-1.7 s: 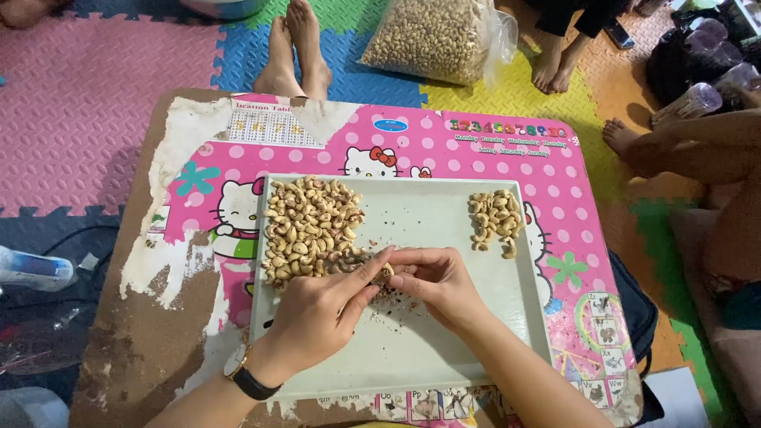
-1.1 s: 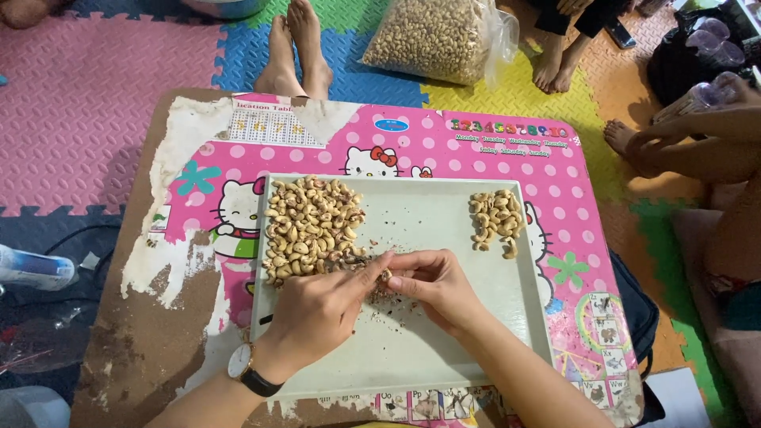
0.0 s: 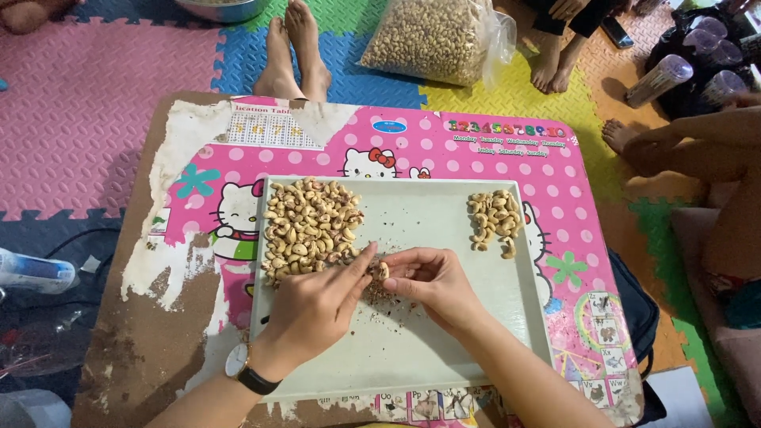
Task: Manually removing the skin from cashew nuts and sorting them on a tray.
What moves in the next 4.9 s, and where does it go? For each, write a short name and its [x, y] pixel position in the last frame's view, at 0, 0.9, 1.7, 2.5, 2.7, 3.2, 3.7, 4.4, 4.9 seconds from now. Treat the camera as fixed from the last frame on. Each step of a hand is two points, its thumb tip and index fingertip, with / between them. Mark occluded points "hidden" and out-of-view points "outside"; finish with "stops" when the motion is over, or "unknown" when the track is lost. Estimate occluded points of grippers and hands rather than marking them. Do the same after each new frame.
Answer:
left hand: [363, 278]/[373, 241] [367, 288]/[384, 243] [354, 286]/[385, 249] [356, 290]/[387, 249] [364, 289]/[387, 245] [355, 283]/[386, 248] [363, 283]/[359, 275] [367, 293]/[371, 311] [363, 281]/[376, 240]

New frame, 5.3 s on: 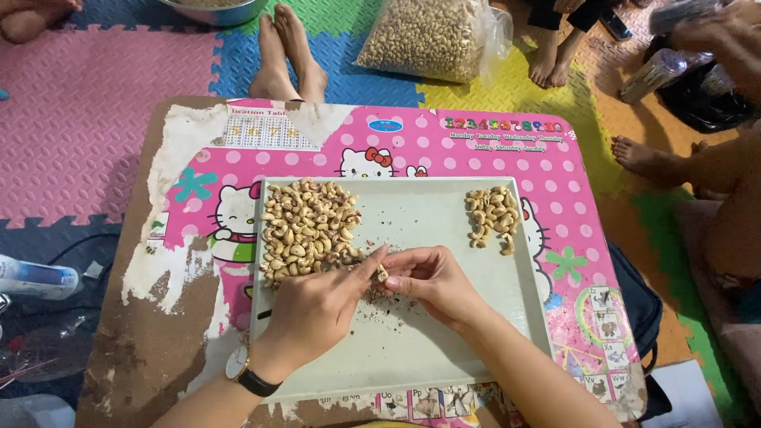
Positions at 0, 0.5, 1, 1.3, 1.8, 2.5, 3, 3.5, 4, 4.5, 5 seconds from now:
small black-handled peeling knife: [353, 267] [355, 270] [352, 268] [358, 273] [281, 310] [275, 312] [338, 270] [349, 270] stops
cashew nut: [382, 273] [381, 272] [379, 272] [423, 245] [490, 204] hidden hidden hidden hidden hidden hidden
cashew nut: hidden hidden hidden hidden hidden hidden [356, 213] [382, 274] stops
left hand: [358, 282]/[381, 245] [359, 283]/[384, 246] [364, 276]/[374, 238] [354, 278]/[369, 240] [372, 305]/[396, 276] [368, 315]/[396, 287] [354, 289]/[366, 247] [359, 288]/[376, 249] [356, 286]/[377, 250] [343, 279]/[375, 248] [353, 284]/[376, 249]
right hand: [391, 286]/[384, 266] [391, 286]/[384, 265] [379, 288]/[383, 266] [402, 278]/[390, 267] [489, 211]/[487, 199] [337, 213]/[329, 208] [365, 224]/[356, 209] [393, 274]/[380, 262] stops

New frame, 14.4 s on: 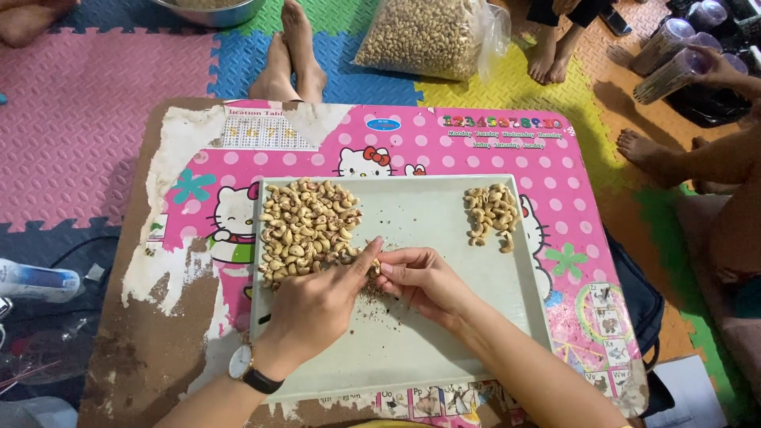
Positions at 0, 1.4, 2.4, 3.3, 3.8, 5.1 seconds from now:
left hand: [359, 278]/[374, 236] [353, 275]/[372, 237] [358, 276]/[363, 255] [358, 280]/[379, 241] [355, 282]/[382, 244] [350, 277]/[373, 242]

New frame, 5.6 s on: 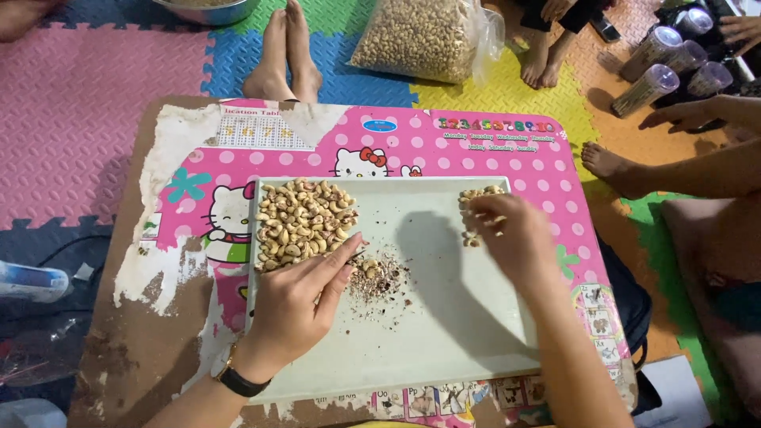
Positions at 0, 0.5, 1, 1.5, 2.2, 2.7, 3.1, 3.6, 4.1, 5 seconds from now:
small black-handled peeling knife: [353, 258] [265, 309] [259, 310] [315, 308] [343, 268] [344, 262] [345, 263] [346, 264] [347, 269] [347, 271]
cashew nut: hidden hidden hidden [349, 231] [379, 262] stops
left hand: [342, 270]/[358, 234] [360, 291]/[381, 261] [360, 299]/[379, 272] [344, 284]/[358, 254] [350, 284]/[373, 247] [344, 283]/[375, 249] [341, 285]/[374, 252] [341, 284]/[376, 254] [345, 288]/[379, 256] [347, 287]/[376, 255]
right hand: [473, 221]/[467, 201] [405, 247]/[407, 244] [343, 194]/[340, 198] [356, 238]/[359, 233] [387, 262]/[373, 254] [387, 262]/[377, 253] stops

